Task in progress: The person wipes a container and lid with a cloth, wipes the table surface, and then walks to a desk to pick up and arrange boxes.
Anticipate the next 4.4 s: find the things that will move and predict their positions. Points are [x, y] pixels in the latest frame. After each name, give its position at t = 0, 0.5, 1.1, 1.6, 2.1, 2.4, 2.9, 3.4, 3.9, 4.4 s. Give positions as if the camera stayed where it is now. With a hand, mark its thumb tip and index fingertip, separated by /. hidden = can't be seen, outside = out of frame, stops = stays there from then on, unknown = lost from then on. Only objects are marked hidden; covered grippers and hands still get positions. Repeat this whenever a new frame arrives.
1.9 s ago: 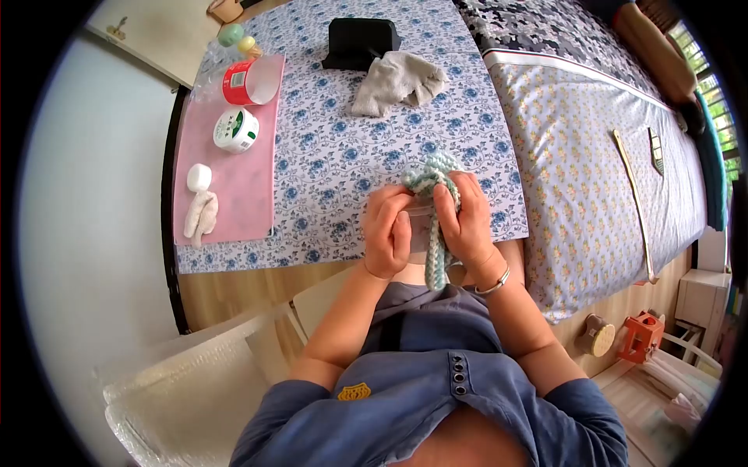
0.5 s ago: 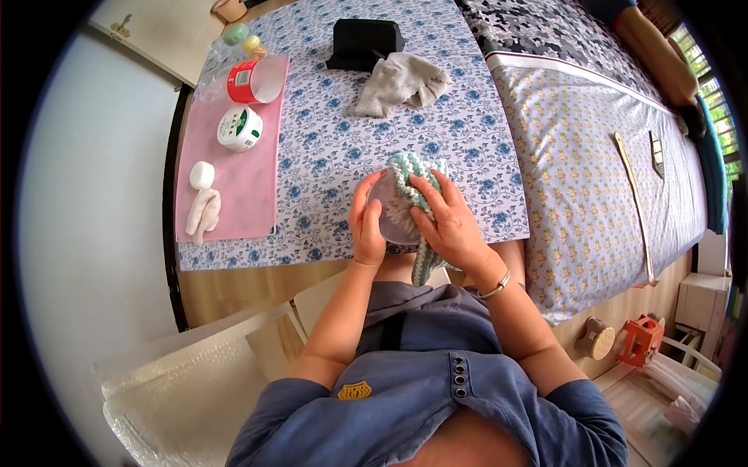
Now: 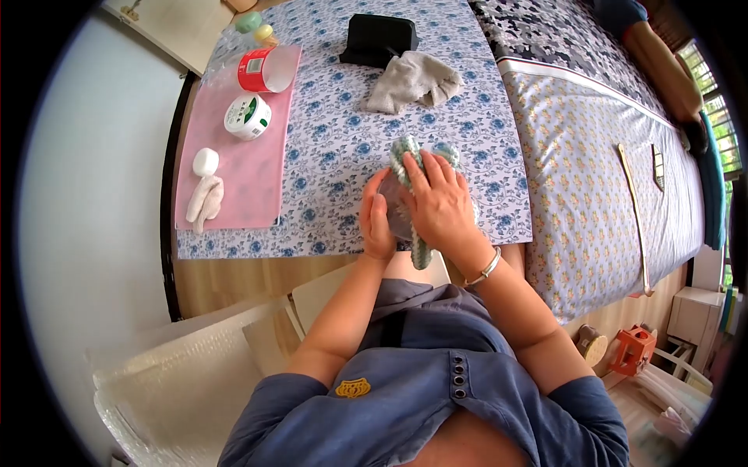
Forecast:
green and white knitted cloth: [416, 177] [415, 178] [420, 220] [421, 224] [423, 226] [420, 227] [420, 227] [420, 228] [419, 230] [425, 195]
left hand: [378, 197]/[385, 172] [374, 197]/[391, 174] [379, 197]/[390, 173] [377, 198]/[390, 172] [379, 200]/[392, 174] [378, 201]/[390, 173] [376, 197]/[387, 171] [374, 198]/[386, 173] [379, 199]/[387, 173] [390, 199]/[402, 177]
right hand: [408, 188]/[414, 161] [399, 235]/[396, 201] [402, 163]/[419, 169] [406, 163]/[419, 166] [407, 164]/[421, 168] [406, 166]/[421, 167] [406, 165]/[419, 167] [404, 166]/[419, 168] [402, 168]/[418, 167] [423, 206]/[430, 171]

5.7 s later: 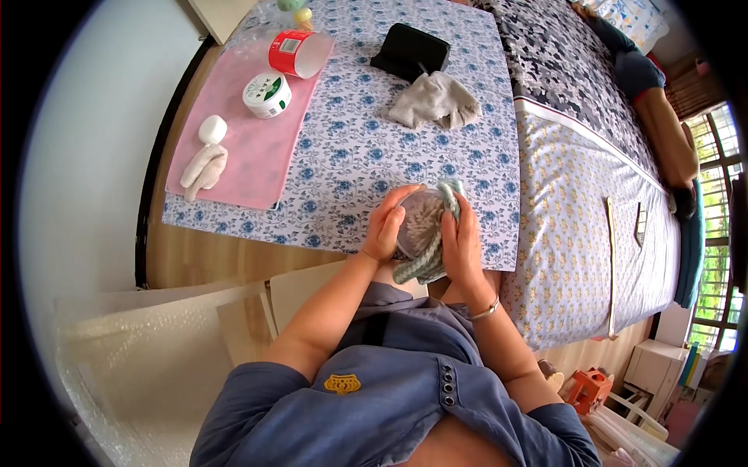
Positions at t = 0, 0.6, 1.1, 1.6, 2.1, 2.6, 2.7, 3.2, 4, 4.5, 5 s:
green and white knitted cloth: [437, 239] [437, 242] [454, 240] [453, 249] [462, 239] [448, 247] [444, 242] [398, 207] [403, 220] [405, 221] [387, 226]
clear tub of cotton swabs: [421, 223] [421, 221] [430, 213] [438, 209] [436, 208] [435, 205] [426, 193] [346, 121] [353, 118] stops
white jar with green label: [267, 95] [267, 95] [267, 95] [267, 95] [267, 95] [267, 95] [267, 95] [267, 95] [268, 90] [256, 122] [394, 254]
left hand: [401, 208]/[415, 189] [401, 208]/[415, 189] [414, 215]/[409, 191] [429, 184]/[436, 175] [419, 197]/[415, 186] [417, 184]/[418, 180] [401, 175]/[405, 172] [319, 118]/[327, 116] [290, 95]/[251, 81] [278, 128]/[229, 117] [409, 265]/[397, 219]
right hand: [448, 215]/[457, 196] [450, 195]/[454, 191] [459, 193]/[459, 185] [463, 211]/[475, 190] [465, 190]/[462, 173] [470, 215]/[474, 203] [472, 205]/[466, 196] [413, 163]/[411, 160] [418, 185]/[421, 179] [425, 184]/[423, 181] [410, 247]/[398, 222]

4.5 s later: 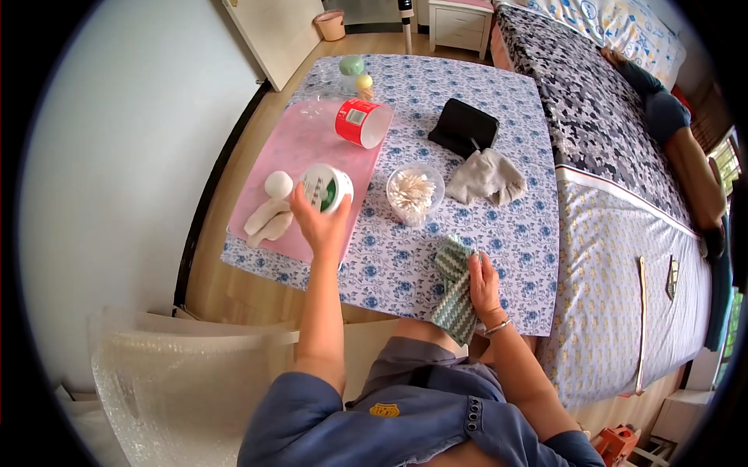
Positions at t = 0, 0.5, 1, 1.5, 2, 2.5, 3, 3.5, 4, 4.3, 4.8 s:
green and white knitted cloth: [455, 291] [442, 297] [480, 319] [471, 342] [477, 351] [478, 355] [492, 341] [491, 337] [486, 337] [500, 341] [480, 352]
white jar with green label: [326, 189] [443, 320] [456, 309] [453, 319] [455, 333] [457, 337] [470, 324] [479, 324] [479, 312] [483, 337] [483, 317]
left hand: [348, 199]/[303, 183] [457, 330]/[450, 291] [441, 285]/[470, 288] [462, 317]/[460, 293] [463, 320]/[463, 301] [471, 322]/[472, 308] [472, 305]/[472, 290] [484, 323]/[486, 298] [471, 307]/[476, 290] [479, 330]/[499, 321] [470, 318]/[480, 307]
right hand: [475, 258]/[473, 255] [460, 316]/[451, 295] [483, 315]/[487, 278] [475, 327]/[475, 300] [479, 342]/[482, 310] [479, 347]/[479, 315] [492, 339]/[497, 305] [496, 321]/[493, 306] [498, 319]/[496, 302] [508, 322]/[495, 311] [505, 317]/[485, 313]

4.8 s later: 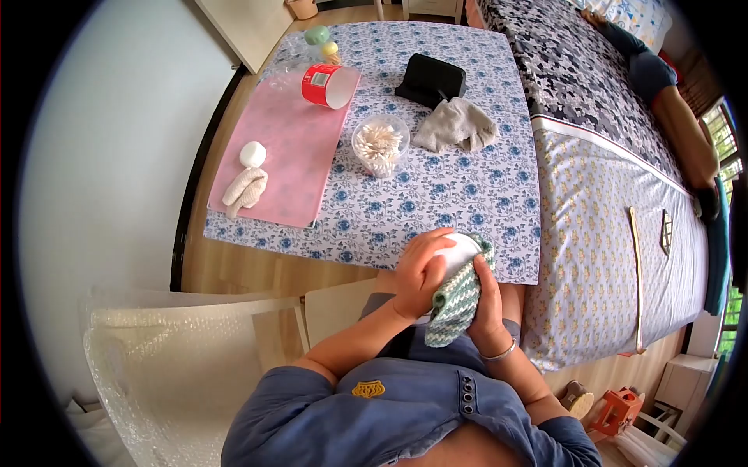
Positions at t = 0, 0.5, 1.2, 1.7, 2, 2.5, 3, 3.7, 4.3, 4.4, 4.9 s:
green and white knitted cloth: [458, 298] [467, 300] [472, 299] [468, 303] [463, 299] [467, 291] [471, 283] [464, 280] stops
left hand: [439, 257]/[449, 246] [454, 265]/[462, 253] [458, 266]/[467, 246] [462, 262]/[466, 239] [456, 261]/[457, 240] [455, 251]/[462, 234] [453, 239]/[460, 230] [446, 247]/[446, 234] [451, 259]/[453, 245] [445, 256]/[448, 243] [456, 255]/[453, 234]
right hand: [481, 259]/[460, 256] [494, 259]/[469, 253] [493, 259]/[466, 252] [484, 265]/[460, 260] [488, 259]/[462, 252] [488, 256]/[467, 252] [480, 261]/[474, 247] [476, 263]/[467, 254] [465, 258]/[464, 246] [469, 257]/[463, 249] [464, 274]/[469, 245]

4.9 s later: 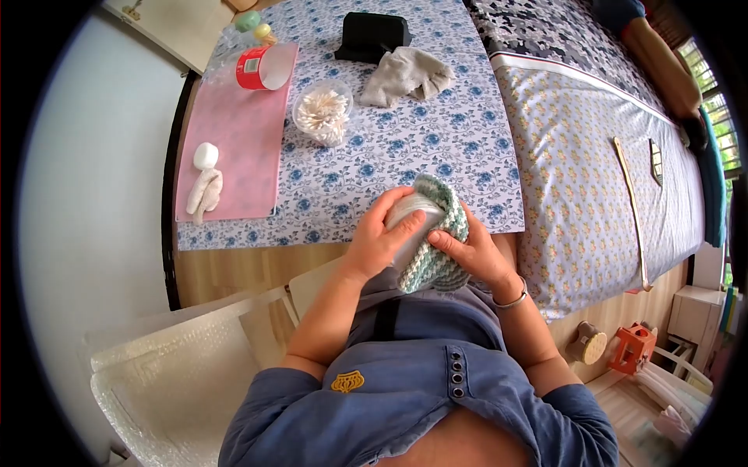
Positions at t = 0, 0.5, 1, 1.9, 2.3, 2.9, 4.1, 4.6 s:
green and white knitted cloth: [437, 237] [432, 237] [432, 242] [430, 193] [426, 198] [407, 192] [417, 191] [418, 197]
white jar with green label: [411, 228] [404, 229] [405, 231] [413, 207] [413, 216] hidden [387, 192] [409, 212]
left hand: [418, 214]/[413, 192] [403, 207]/[407, 192] [404, 208]/[406, 191] [409, 184]/[413, 168] [400, 200]/[404, 177] [381, 200]/[394, 178] [385, 196]/[384, 177] [391, 192]/[394, 178]
right hand: [431, 235]/[435, 200] [426, 235]/[430, 200] [429, 233]/[433, 200] [433, 230]/[431, 184] [425, 232]/[427, 192] [389, 222]/[415, 167] [427, 161]/[439, 155] [423, 210]/[423, 179]

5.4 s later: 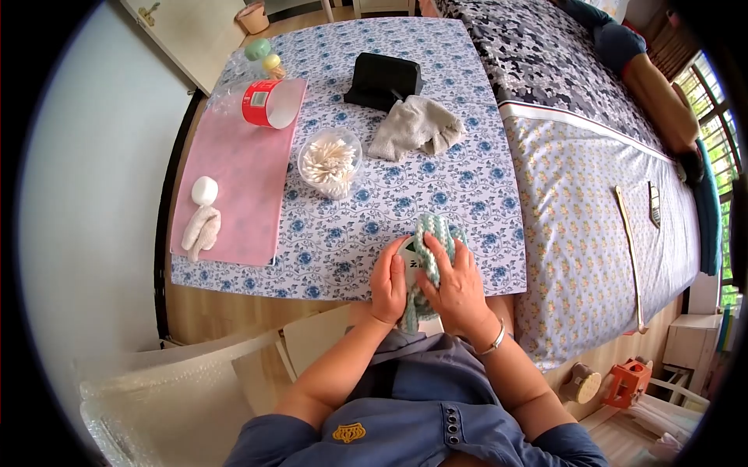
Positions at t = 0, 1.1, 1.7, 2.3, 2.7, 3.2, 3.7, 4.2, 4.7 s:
green and white knitted cloth: [432, 259] [428, 275] [445, 282] [463, 305] [481, 310] [463, 323] [455, 332] [453, 345] [461, 329]
white jar with green label: [413, 262] [417, 259] [429, 260] [437, 285] [441, 301] [438, 307] [435, 303] [425, 316] [437, 304]
left hand: [397, 256]/[404, 240] [397, 258]/[403, 243] [419, 255]/[418, 238] [443, 302]/[420, 262] [447, 302]/[438, 257] [444, 299]/[434, 259] [424, 296]/[416, 262] [405, 303]/[405, 275] [431, 296]/[425, 266]
right hand: [422, 275]/[432, 238] [434, 259]/[448, 239] [452, 267]/[456, 243] [475, 280]/[448, 263] [466, 296]/[458, 261] [467, 297]/[457, 272] [463, 305]/[456, 274] [457, 324]/[452, 287] [459, 312]/[458, 277]

